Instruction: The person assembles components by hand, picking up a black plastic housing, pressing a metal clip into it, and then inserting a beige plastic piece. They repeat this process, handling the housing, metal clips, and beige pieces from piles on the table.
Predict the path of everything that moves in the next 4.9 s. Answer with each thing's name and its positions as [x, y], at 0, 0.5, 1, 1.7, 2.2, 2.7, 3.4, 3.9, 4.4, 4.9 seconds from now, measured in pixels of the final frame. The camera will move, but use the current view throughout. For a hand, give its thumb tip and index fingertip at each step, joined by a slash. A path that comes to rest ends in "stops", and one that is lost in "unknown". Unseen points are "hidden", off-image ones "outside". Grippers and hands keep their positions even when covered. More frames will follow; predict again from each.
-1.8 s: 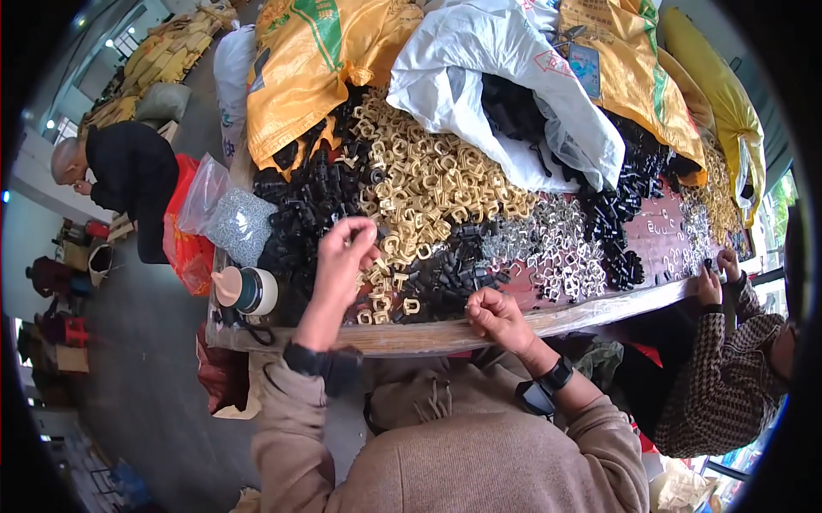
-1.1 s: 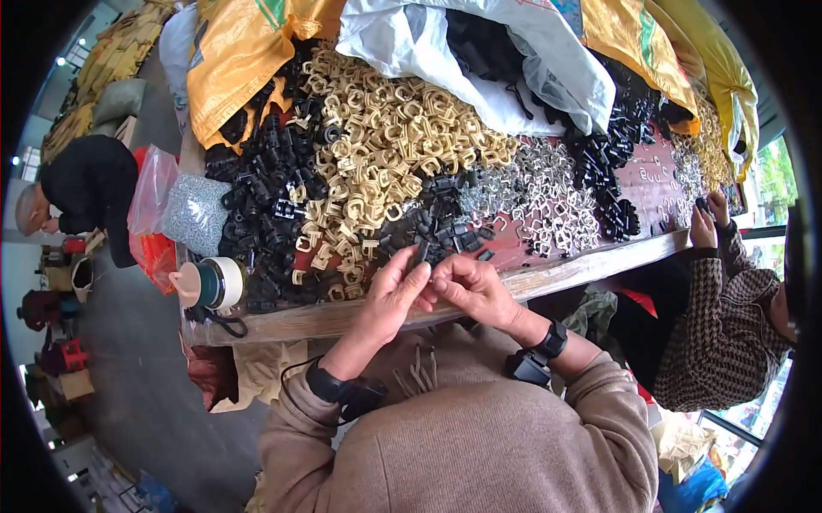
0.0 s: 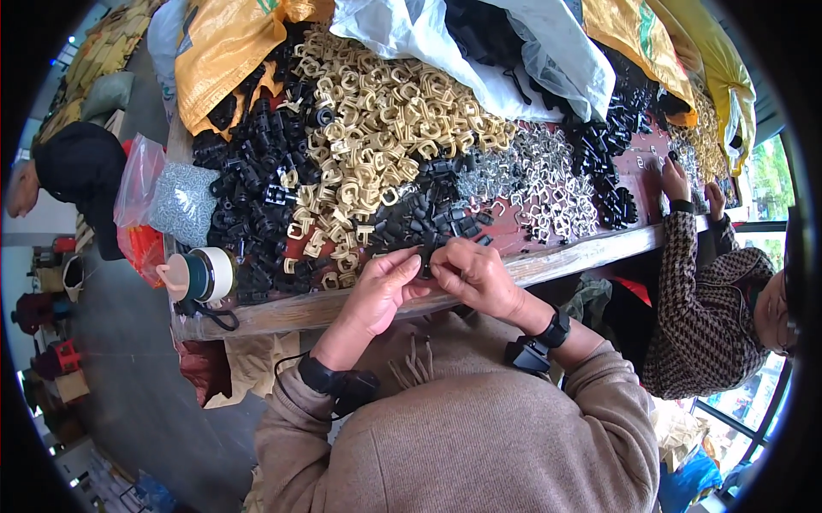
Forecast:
small black plastic housing: [425, 262] [429, 271] [434, 270] [441, 268] [440, 265] [439, 261] [448, 259] [442, 273] stops
silver metal clip: hidden hidden hidden hidden [559, 198] [532, 212] hidden hidden hidden hidden
left hand: [412, 258]/[426, 250] [422, 271]/[434, 262] [431, 283]/[443, 274] [430, 272]/[444, 265] [422, 271]/[440, 264] [421, 265]/[438, 257] [429, 267]/[443, 261] unknown
right hand: [440, 273]/[441, 265] [446, 283]/[442, 273] [448, 291]/[450, 284] [549, 203]/[552, 196] [560, 194]/[560, 194] [520, 225]/[522, 213] [461, 303]/[451, 274] [456, 312]/[448, 286] [449, 313]/[442, 281] [450, 313]/[445, 273]

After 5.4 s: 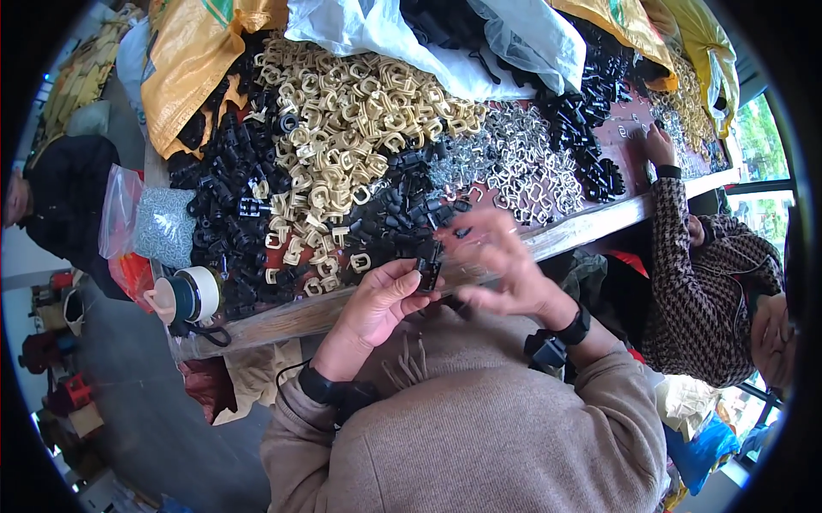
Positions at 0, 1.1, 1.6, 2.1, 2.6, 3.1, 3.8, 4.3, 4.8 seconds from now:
small black plastic housing: [429, 267] [416, 264] [417, 266] [397, 257] [397, 254] [407, 254] [412, 252] [415, 251] [380, 261]
silver metal clip: hidden [516, 178] [428, 256] [418, 259] [420, 266] [412, 262] [413, 267] [416, 269] [378, 272]
left hand: [410, 273]/[424, 262] [399, 266]/[421, 257] [395, 269]/[420, 260] [382, 262]/[403, 249] [381, 263]/[398, 251] [391, 264]/[403, 250] [397, 262]/[408, 251] [404, 264]/[415, 253] [365, 269]/[379, 260]
right hand: [466, 287]/[459, 246] [515, 182]/[514, 187] [437, 257]/[433, 267] [427, 257]/[431, 276] [429, 253]/[428, 260] [425, 263]/[424, 259] [432, 269]/[429, 260] [425, 273]/[427, 252] [443, 263]/[436, 239]

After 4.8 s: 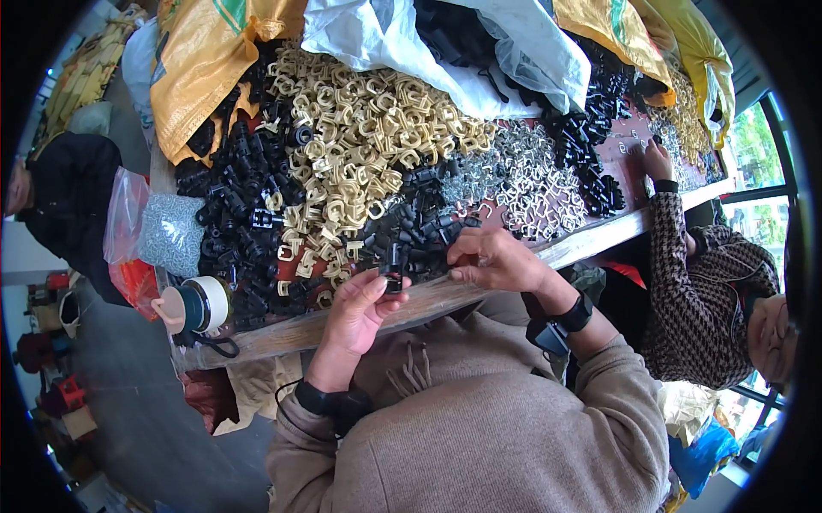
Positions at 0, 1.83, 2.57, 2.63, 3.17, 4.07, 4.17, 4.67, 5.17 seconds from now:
small black plastic housing: [394, 273] [369, 264] [420, 270] [420, 270] [399, 270] [380, 267] [379, 265] [368, 255] [365, 255]
beige plastic piece: hidden [414, 285] [428, 284] [426, 284] [405, 285] [382, 279] [380, 277] [371, 274] [367, 271]
left hand: [380, 281]/[393, 273] [350, 276]/[378, 255] [409, 285]/[417, 272] [410, 286]/[418, 273] [397, 286]/[404, 280] [373, 279]/[383, 268] [374, 279]/[384, 269] [365, 276]/[374, 266] [362, 272]/[371, 262]
right hand: [456, 275]/[449, 252] [427, 307]/[417, 286] [437, 276]/[434, 280] [435, 278]/[433, 282] [431, 275]/[436, 255] [461, 180]/[470, 173] [459, 186]/[464, 175] [431, 183]/[431, 174] [435, 192]/[433, 181]

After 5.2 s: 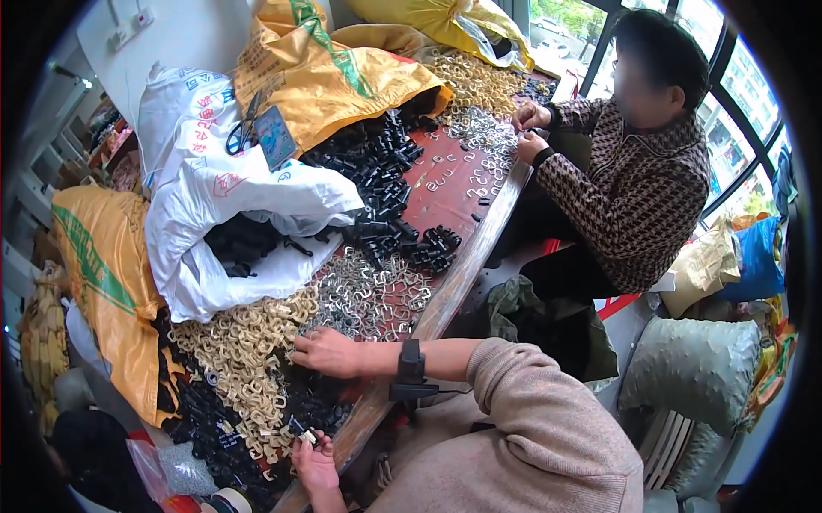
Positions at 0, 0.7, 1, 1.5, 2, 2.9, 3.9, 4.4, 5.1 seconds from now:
right hand: [310, 362]/[304, 355] [340, 380]/[338, 371] [346, 386]/[345, 374] [343, 378]/[343, 368] [346, 386]/[345, 367] [344, 389]/[343, 369] [344, 375]/[344, 365] [346, 374]/[343, 365] [351, 371]/[344, 364]

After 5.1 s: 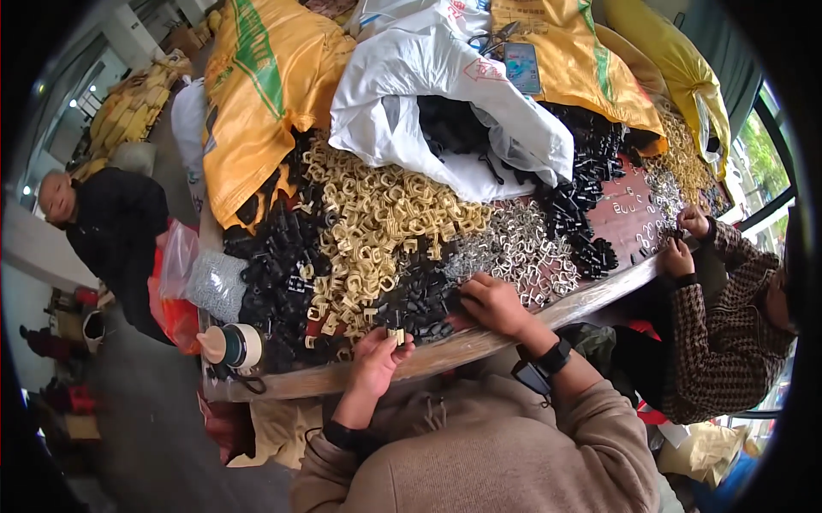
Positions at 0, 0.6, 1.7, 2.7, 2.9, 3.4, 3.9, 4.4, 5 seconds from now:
small black plastic housing: [396, 324] [388, 327] [421, 320] [432, 331] [437, 335] hidden hidden hidden hidden
beige plastic piece: [397, 336] [389, 339] [421, 332] [434, 342] [437, 345] [433, 342] [421, 337] hidden hidden
left hand: [388, 340]/[393, 332] [382, 340]/[393, 331] [414, 333]/[419, 326] [429, 345]/[434, 336] [429, 344]/[435, 339] [424, 340]/[433, 344] [411, 336]/[423, 334] [414, 333]/[421, 325] [416, 328]/[424, 322]
right hand: [464, 304]/[464, 293] [466, 301]/[465, 292] [443, 336]/[447, 332] [442, 335]/[438, 317] [440, 339]/[439, 317] [433, 355]/[436, 327] [486, 202]/[489, 190] [508, 162]/[509, 152] [544, 199]/[542, 184]

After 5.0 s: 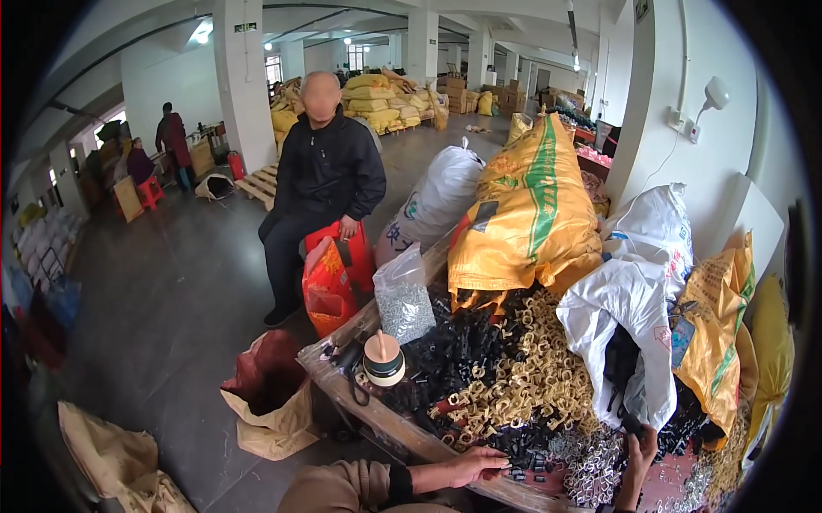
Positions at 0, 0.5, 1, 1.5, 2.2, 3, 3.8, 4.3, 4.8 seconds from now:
beige plastic piece: hidden hidden hidden [499, 480] [502, 483] hidden [518, 472] [510, 478] [512, 467]
black cylindrical shell with hook: [632, 425] [588, 463] [530, 485] [520, 487] [521, 491] [522, 483] [525, 488] [517, 491] [518, 480]
left hand: [505, 461]/[510, 462] [508, 458]/[512, 461] [506, 476]/[510, 476] [503, 483]/[507, 480] [505, 482]/[506, 481] [515, 472]/[515, 469] [513, 492]/[523, 466] [505, 493]/[517, 463] [506, 483]/[517, 448]
right hand: [635, 438]/[640, 428] [608, 449]/[589, 445] [528, 482]/[529, 473] [536, 468]/[519, 472] [532, 469]/[521, 471] [547, 465]/[528, 459] [550, 497]/[520, 462] [533, 512]/[516, 463] [525, 498]/[516, 454]

